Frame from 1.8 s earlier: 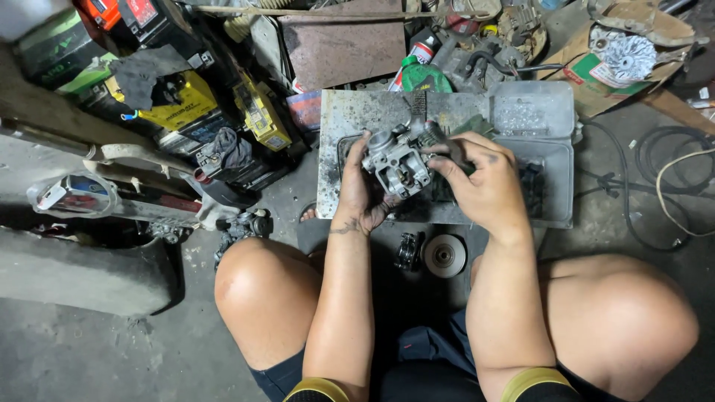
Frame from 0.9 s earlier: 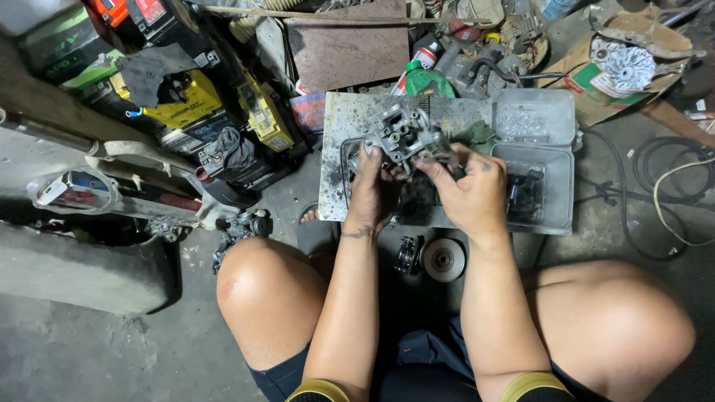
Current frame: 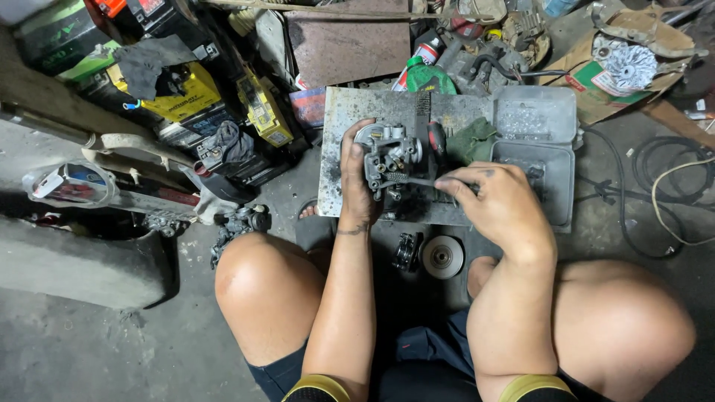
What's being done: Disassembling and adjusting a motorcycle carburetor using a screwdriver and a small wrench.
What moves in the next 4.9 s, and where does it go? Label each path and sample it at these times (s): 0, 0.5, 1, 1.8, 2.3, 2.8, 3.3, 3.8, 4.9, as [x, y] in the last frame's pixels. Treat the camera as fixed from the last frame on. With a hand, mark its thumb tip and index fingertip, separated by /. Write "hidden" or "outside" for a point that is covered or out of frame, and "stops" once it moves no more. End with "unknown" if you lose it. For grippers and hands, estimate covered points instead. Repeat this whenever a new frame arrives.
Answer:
small gray cleaning brush: [433, 183] [442, 184] [448, 183] [436, 182] [445, 188] [443, 181] [449, 178] [450, 182] [442, 182]
left hand: [352, 143]/[365, 121] [380, 144]/[369, 123] [387, 144]/[363, 123] [342, 144]/[365, 123] [386, 147]/[380, 129] [382, 140]/[376, 127] [389, 137]/[382, 133] [395, 133]/[382, 136] [381, 137]/[386, 142]
right hand: [449, 181]/[443, 183] [452, 186]/[452, 189] [463, 183]/[464, 187] [467, 186]/[466, 189] [461, 192]/[464, 195] [458, 183]/[460, 186] [461, 181]/[468, 181] [464, 187]/[473, 185] [453, 183]/[456, 182]

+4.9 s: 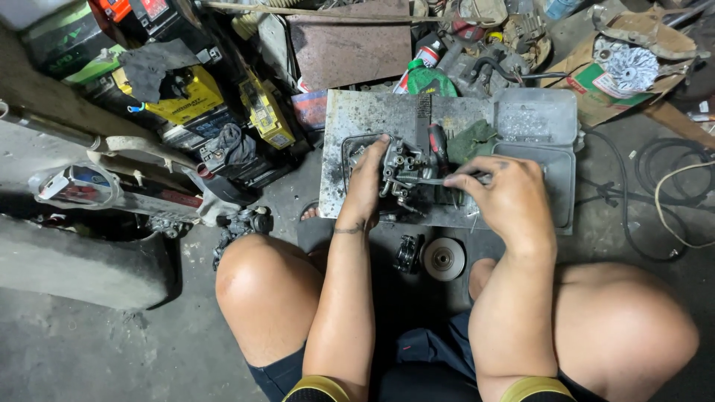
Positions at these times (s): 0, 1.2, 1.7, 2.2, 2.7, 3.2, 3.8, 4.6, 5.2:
silver metal carburetor: [398, 168] [397, 160] [385, 156] [390, 154] [394, 138] [388, 151] [354, 154] stops
small gray cleaning brush: [440, 182] [442, 159] [434, 159] [412, 172] [419, 152] [422, 155] [413, 175] stops
left hand: [380, 138]/[385, 142] [370, 122]/[395, 143] [352, 128]/[391, 148] [349, 144]/[364, 122] [344, 138]/[374, 123] [347, 135]/[379, 137] [316, 156]/[332, 126] [320, 165]/[335, 136] [322, 159]/[336, 134]
right hand: [452, 183]/[455, 182] [459, 166]/[466, 165] [436, 170]/[448, 166] [399, 182]/[404, 209] [431, 164]/[434, 176] [423, 161]/[428, 156] [426, 183]/[421, 179] [427, 188]/[420, 192] [434, 186]/[431, 182]

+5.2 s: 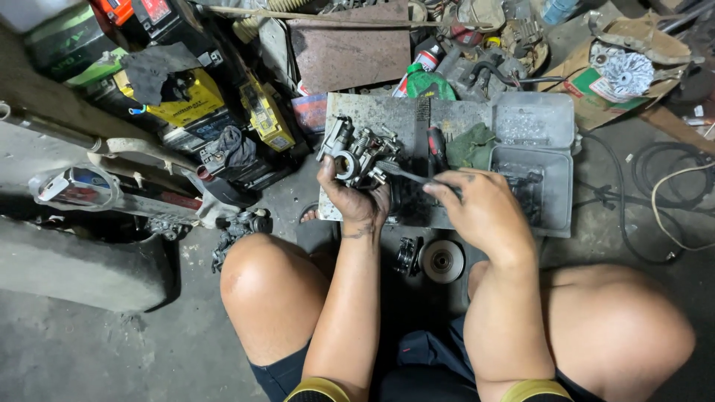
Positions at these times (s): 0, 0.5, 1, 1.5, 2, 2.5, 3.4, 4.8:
silver metal carburetor: [359, 153] [361, 149] [364, 150] [369, 152] [377, 152] [369, 151] stops
small gray cleaning brush: [418, 179] [424, 174] [431, 172] [425, 174] [434, 177] [461, 157] [420, 169] [432, 170]
left hand: [324, 159]/[338, 135] [323, 145]/[344, 129] [320, 143]/[347, 125] [329, 140]/[354, 131] [347, 139]/[360, 144] [329, 134]/[352, 135] [327, 137]/[355, 125] [323, 139]/[354, 124]
right hand: [436, 187]/[432, 183] [441, 182]/[439, 179] [451, 180]/[445, 176] [439, 180]/[435, 177] [451, 186]/[450, 183] [473, 185]/[478, 181] [431, 168]/[428, 176] [450, 177]/[441, 187]

